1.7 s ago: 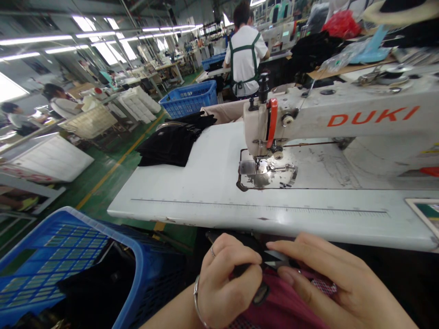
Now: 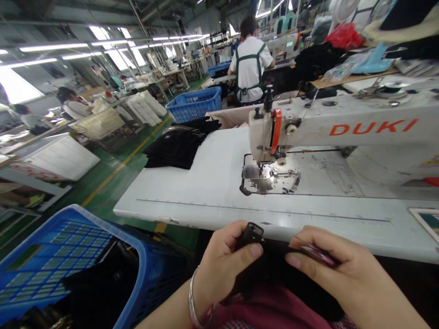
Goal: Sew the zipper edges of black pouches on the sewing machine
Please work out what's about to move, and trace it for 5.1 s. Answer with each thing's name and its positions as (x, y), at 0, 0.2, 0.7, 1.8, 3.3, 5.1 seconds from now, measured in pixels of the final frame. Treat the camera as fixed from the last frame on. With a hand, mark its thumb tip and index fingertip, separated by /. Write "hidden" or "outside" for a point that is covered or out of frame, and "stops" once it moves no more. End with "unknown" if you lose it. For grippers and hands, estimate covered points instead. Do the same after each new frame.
black zippered pouch: (274, 267) (272, 267) hidden (229, 171) (231, 168) (232, 160)
pink thread snips: (317, 253) (315, 247) (305, 201) (312, 182) stops
right hand: (287, 256)/(294, 260) (286, 253)/(300, 264) (297, 207)/(294, 195) (271, 185)/(267, 182) (270, 185)/(264, 179) unknown

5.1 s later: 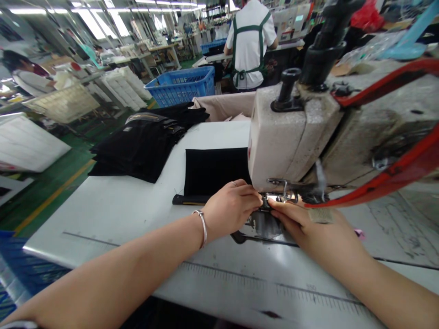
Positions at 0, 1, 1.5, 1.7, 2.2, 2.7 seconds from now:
black zippered pouch: (218, 175) (219, 174) (218, 176) (203, 211) (198, 243) (198, 241)
left hand: (261, 204)/(266, 208) (260, 206)/(267, 208) (256, 208)/(261, 200) (235, 264)/(245, 254) (212, 319)/(226, 308) outside/(225, 312)

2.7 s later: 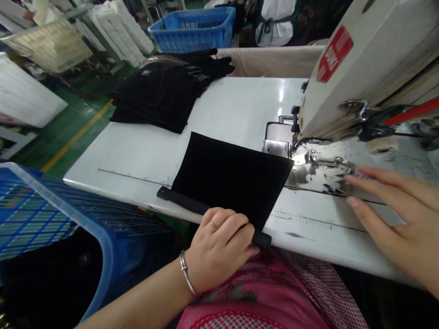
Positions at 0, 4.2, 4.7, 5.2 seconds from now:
black zippered pouch: hidden hidden (158, 82) outside
left hand: (258, 250)/(254, 231) (93, 181)/(90, 175) (161, 111)/(156, 106) (113, 2)/(129, 22)

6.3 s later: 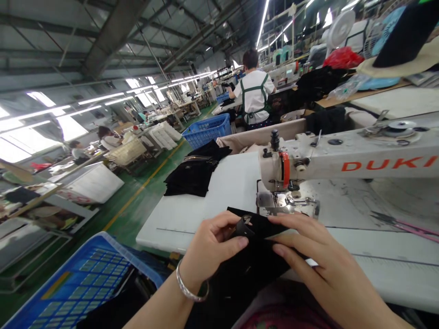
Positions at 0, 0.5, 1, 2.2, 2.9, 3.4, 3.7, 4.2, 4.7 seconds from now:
black zippered pouch: (248, 260) (254, 267) (253, 269) (231, 282) (245, 220) (247, 218) stops
left hand: (250, 240)/(250, 228) (245, 241)/(245, 246) (248, 245)/(248, 251) (250, 237)/(249, 238) (270, 193)/(270, 191) (272, 207)/(280, 202) (273, 208)/(280, 202) (272, 207)/(281, 203) (287, 242)/(283, 207)
right hand: (281, 250)/(273, 244) (282, 253)/(282, 254) (267, 253)/(265, 255) (278, 273)/(253, 272) (284, 214)/(273, 211) (282, 220)/(275, 216) (284, 221)/(277, 217) (284, 222)/(277, 218) (300, 221)/(285, 219)

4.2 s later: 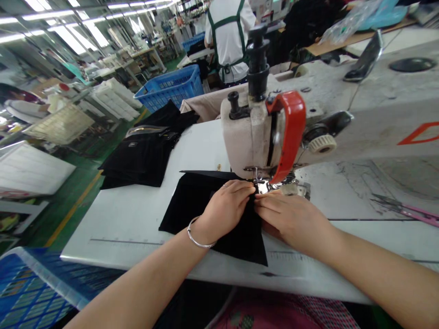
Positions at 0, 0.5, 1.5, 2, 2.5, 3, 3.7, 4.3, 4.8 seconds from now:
black zippered pouch: (215, 215) (216, 215) (217, 213) (218, 215) (216, 212) (216, 206) (216, 203) stops
left hand: (249, 198)/(260, 191) (267, 249)/(263, 198) (218, 222)/(225, 211) (239, 241)/(256, 237) (243, 246)/(257, 239) (245, 239)/(260, 227) (253, 226)/(260, 218) (256, 246)/(266, 242) (260, 249)/(270, 245)
right hand: (263, 216)/(255, 211) (284, 216)/(265, 214) (266, 236)/(257, 227) (272, 237)/(263, 232) (275, 241)/(263, 231) (274, 235)/(260, 224) (278, 248)/(266, 243) (284, 259)/(270, 253) (283, 258)/(269, 248)

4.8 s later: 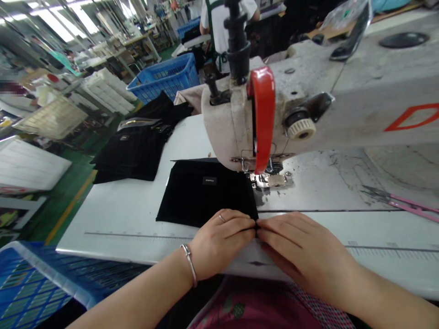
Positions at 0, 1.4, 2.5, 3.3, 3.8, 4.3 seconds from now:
black zippered pouch: (208, 195) (204, 153) (219, 244) (214, 226) (213, 235) (220, 241)
right hand: (272, 248)/(259, 238) (258, 198)/(253, 191) (263, 206)/(251, 197) (262, 294)/(249, 289) (241, 250)/(246, 251) (251, 313)/(262, 314)

